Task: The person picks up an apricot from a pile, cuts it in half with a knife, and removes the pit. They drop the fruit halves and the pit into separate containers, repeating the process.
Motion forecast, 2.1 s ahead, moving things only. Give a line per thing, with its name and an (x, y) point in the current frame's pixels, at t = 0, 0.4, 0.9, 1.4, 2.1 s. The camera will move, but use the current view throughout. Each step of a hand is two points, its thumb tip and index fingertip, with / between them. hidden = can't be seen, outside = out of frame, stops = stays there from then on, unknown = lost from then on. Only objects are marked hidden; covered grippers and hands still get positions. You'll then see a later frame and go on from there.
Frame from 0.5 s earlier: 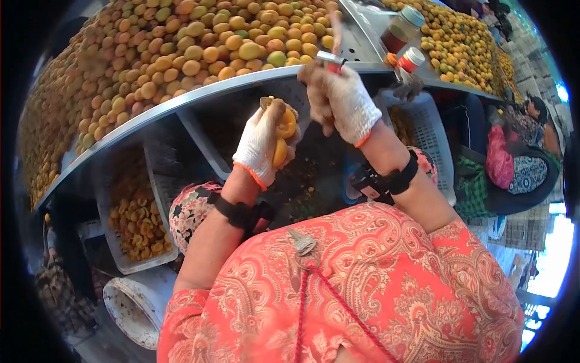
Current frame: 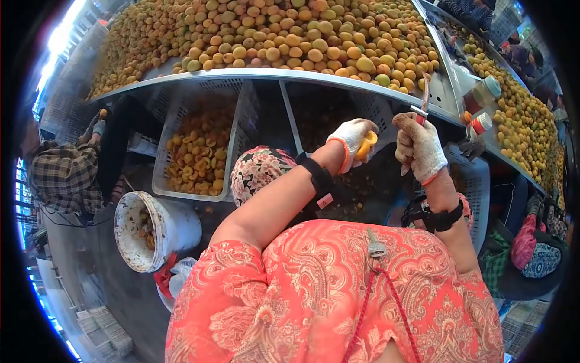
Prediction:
red-handled knife: (422, 111) (431, 119) (426, 119) (441, 116) (440, 139)
cut apricot halves: (366, 145) (248, 101) hidden hidden hidden
whole yellow apricot: (365, 65) (365, 65) (365, 65) (392, 63) (426, 101)
left hand: (371, 124)/(379, 128) (249, 70)/(253, 69) (346, 56)/(340, 45) (395, 70)/(393, 58) (437, 117)/(434, 96)
right hand: (401, 118)/(398, 121) (416, 122)/(418, 126) (419, 126)/(417, 130) (435, 123)/(432, 130) (436, 149)/(432, 154)

